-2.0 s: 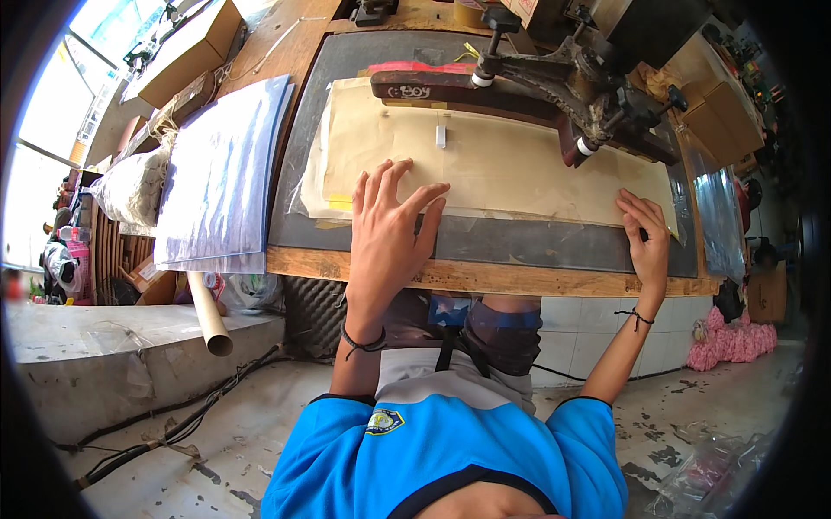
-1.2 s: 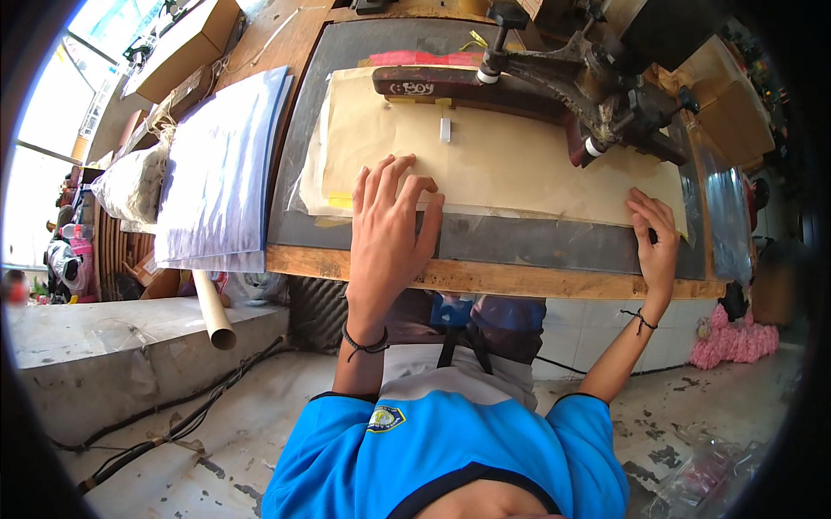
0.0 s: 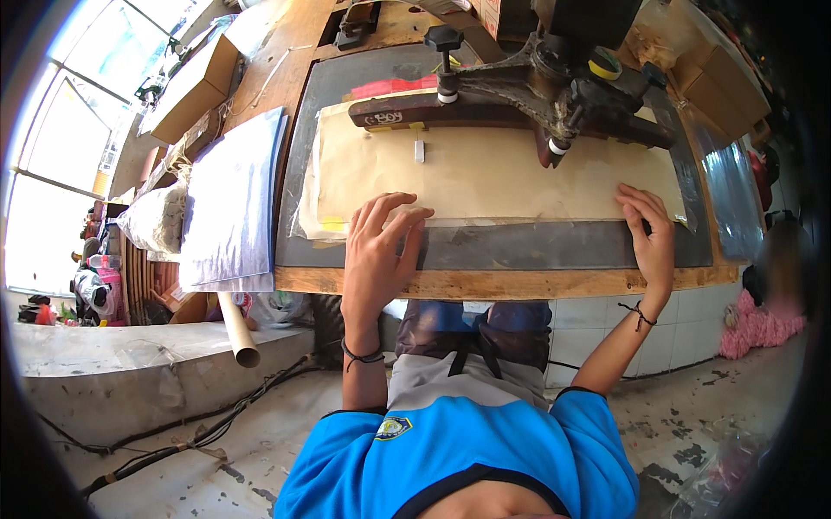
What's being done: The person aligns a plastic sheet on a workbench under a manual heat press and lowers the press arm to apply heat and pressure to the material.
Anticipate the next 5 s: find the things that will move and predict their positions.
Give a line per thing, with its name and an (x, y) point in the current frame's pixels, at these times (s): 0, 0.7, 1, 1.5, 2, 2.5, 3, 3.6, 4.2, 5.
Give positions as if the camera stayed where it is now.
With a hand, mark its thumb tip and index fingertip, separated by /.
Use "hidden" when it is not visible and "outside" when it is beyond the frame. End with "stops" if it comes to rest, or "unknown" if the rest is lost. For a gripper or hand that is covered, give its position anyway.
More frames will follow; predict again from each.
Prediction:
right hand: (624, 204)/(622, 199) (625, 205)/(622, 197) (625, 203)/(623, 197) (625, 203)/(623, 198) (625, 204)/(622, 199) (626, 205)/(623, 201) (626, 205)/(623, 201) (627, 203)/(626, 200) (627, 202)/(624, 197) (526, 257)/(525, 212)

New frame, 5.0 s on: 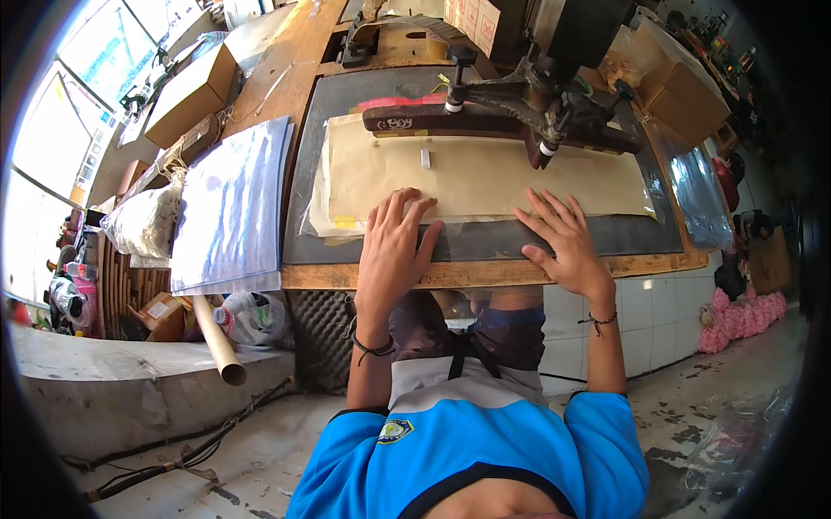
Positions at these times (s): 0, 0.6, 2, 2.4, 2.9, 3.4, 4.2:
clear plastic sheet: (487, 254) (493, 256) (496, 254) (496, 255) (497, 257) (499, 257) (505, 255)
left hand: (436, 225)/(431, 201) (469, 255)/(481, 229) (483, 238)/(491, 196) (487, 253)/(486, 207) (496, 242)/(486, 204) (498, 217)/(485, 177) (506, 239)/(511, 183)
right hand: (521, 251)/(517, 213) (531, 261)/(530, 226) (521, 267)/(518, 214) (529, 247)/(531, 203) (518, 285)/(520, 237) (535, 277)/(534, 253) (536, 246)/(539, 210)

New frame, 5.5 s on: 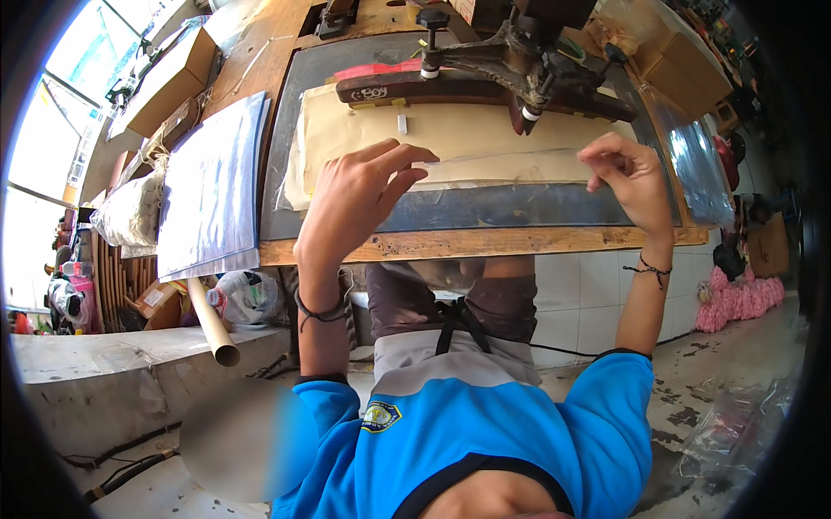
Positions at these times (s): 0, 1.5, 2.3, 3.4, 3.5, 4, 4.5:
clear plastic sheet: (487, 221) (487, 242) (485, 222) (481, 217) stops
left hand: (417, 174)/(423, 161) (514, 193)/(512, 191) (391, 209)/(388, 214) (399, 176)/(391, 184) (393, 166)/(385, 176) (467, 201)/(462, 156) (456, 215)/(438, 167)
right hand: (589, 159)/(582, 156) (531, 184)/(524, 178) (585, 154)/(575, 158) (575, 159)/(565, 169) (574, 158)/(565, 168) (582, 155)/(579, 155) (529, 207)/(532, 165)

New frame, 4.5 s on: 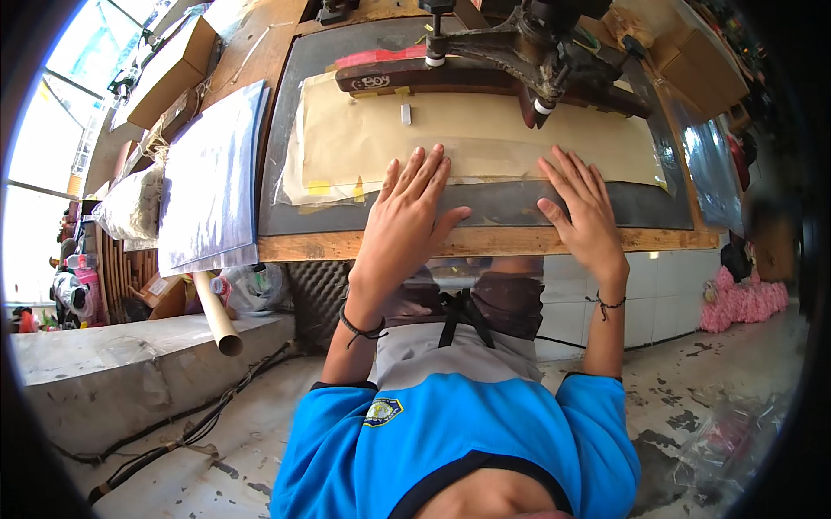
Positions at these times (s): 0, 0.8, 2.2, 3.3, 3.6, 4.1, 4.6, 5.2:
left hand: (462, 208)/(444, 158) (453, 190)/(433, 143) (437, 200)/(429, 167) (431, 187)/(423, 154) (428, 186)/(418, 155) (412, 185)/(410, 163) stops
right hand: (539, 202)/(543, 158) (561, 168)/(566, 135) (597, 179)/(594, 164) (600, 172)/(597, 156) stops

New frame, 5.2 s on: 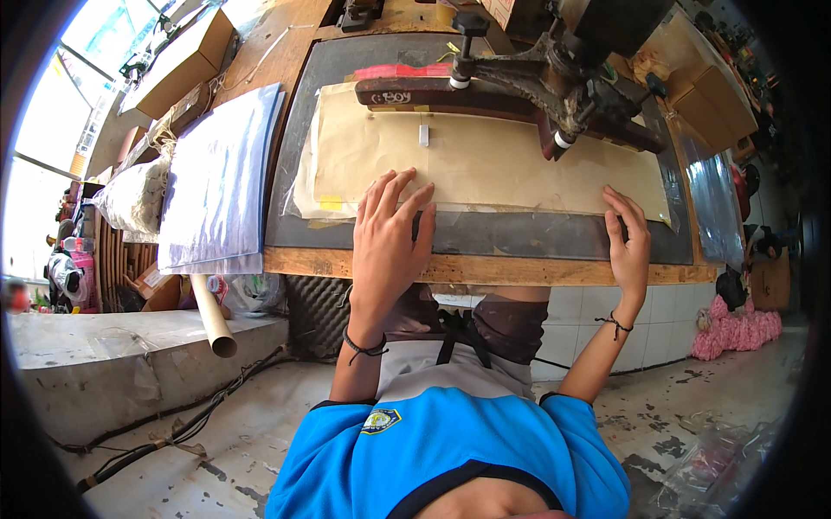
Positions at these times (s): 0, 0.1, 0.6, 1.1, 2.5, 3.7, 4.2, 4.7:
right hand: (607, 210)/(606, 194) (607, 211)/(606, 195) (606, 210)/(606, 196) (606, 209)/(606, 195) (603, 210)/(603, 197) (607, 212)/(606, 200) (617, 220)/(612, 209) (629, 222)/(622, 211)

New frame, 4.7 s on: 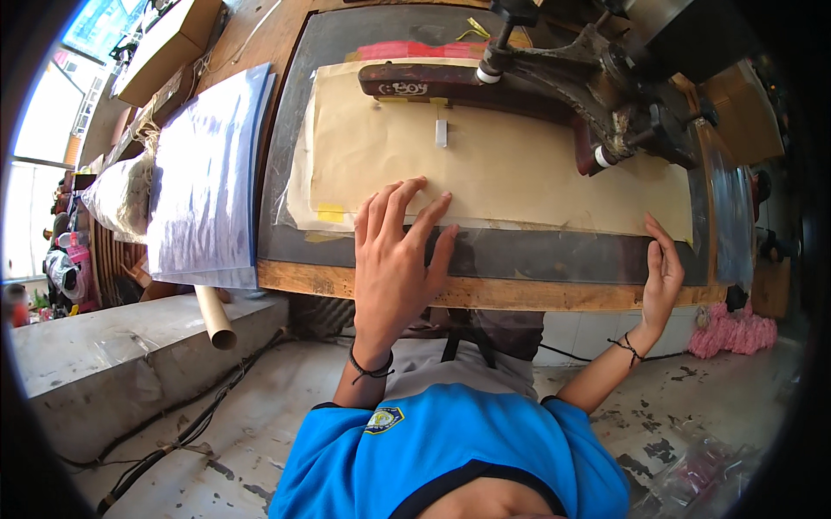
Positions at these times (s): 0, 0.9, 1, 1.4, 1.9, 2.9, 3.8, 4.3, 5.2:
clear plastic sheet: (506, 262) (515, 281) (515, 281) (516, 283) (512, 280) (516, 273) (513, 272) (513, 274) (503, 273)
left hand: (446, 230)/(444, 199) (434, 232)/(440, 215) (439, 236)/(447, 220) (432, 237)/(440, 221) (434, 227)/(429, 199) (426, 222)/(424, 198) (426, 221)/(424, 199) (421, 216)/(417, 202) (438, 225)/(434, 201)
right hand: (652, 241)/(646, 227) (638, 239)/(634, 226) (638, 239)/(634, 227) (637, 238)/(633, 227) (638, 240)/(634, 228) (630, 240)/(626, 229) unknown

